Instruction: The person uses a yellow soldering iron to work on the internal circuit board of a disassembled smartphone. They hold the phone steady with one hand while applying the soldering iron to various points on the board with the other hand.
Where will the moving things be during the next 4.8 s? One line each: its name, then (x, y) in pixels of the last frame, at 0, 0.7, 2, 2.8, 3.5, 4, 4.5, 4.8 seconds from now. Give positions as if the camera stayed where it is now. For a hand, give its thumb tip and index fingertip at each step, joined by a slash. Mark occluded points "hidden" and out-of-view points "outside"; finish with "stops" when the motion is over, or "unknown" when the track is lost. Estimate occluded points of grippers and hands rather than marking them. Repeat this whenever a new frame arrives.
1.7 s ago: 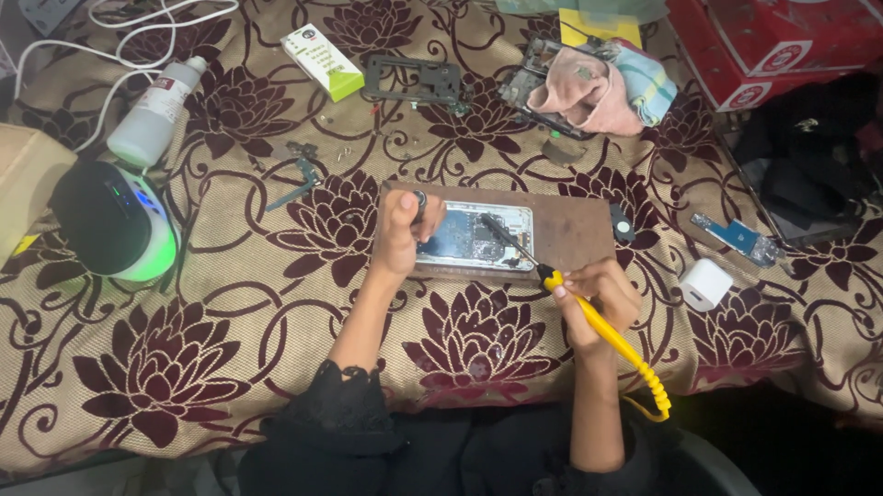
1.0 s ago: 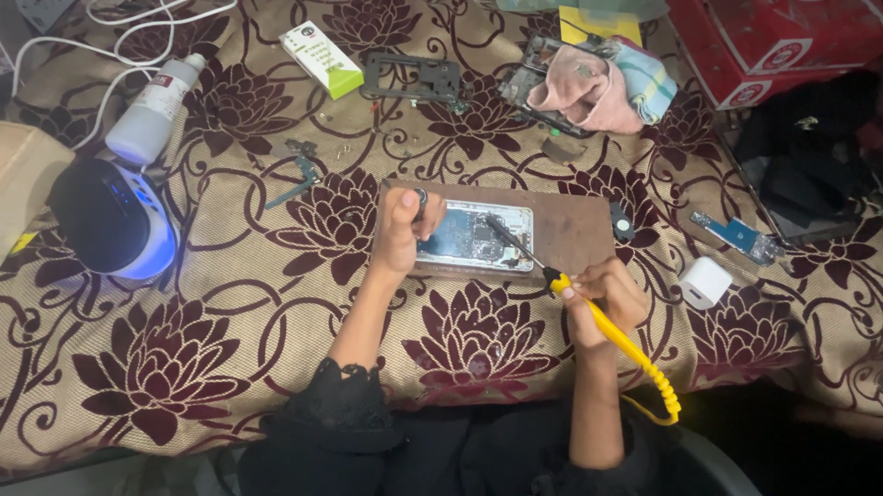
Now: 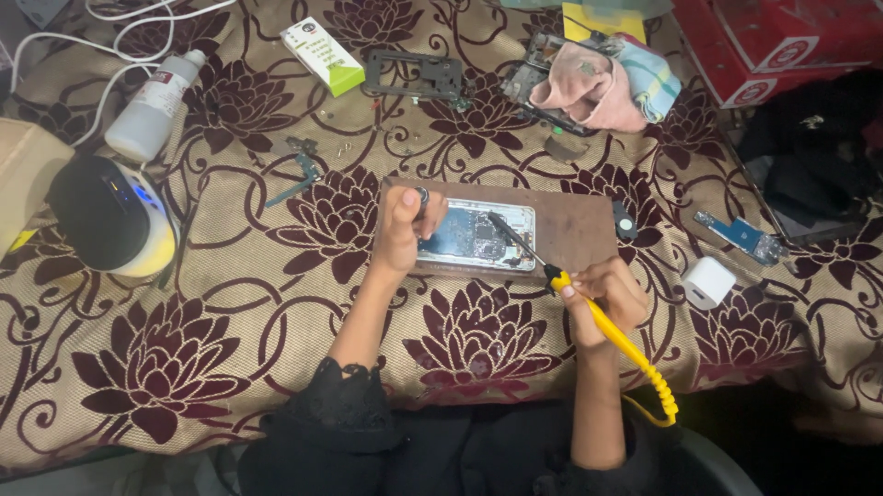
right hand: (571, 284)/(585, 292) (572, 288)/(585, 292) (573, 291)/(586, 295) (587, 292)/(597, 293) (581, 299)/(591, 298) stops

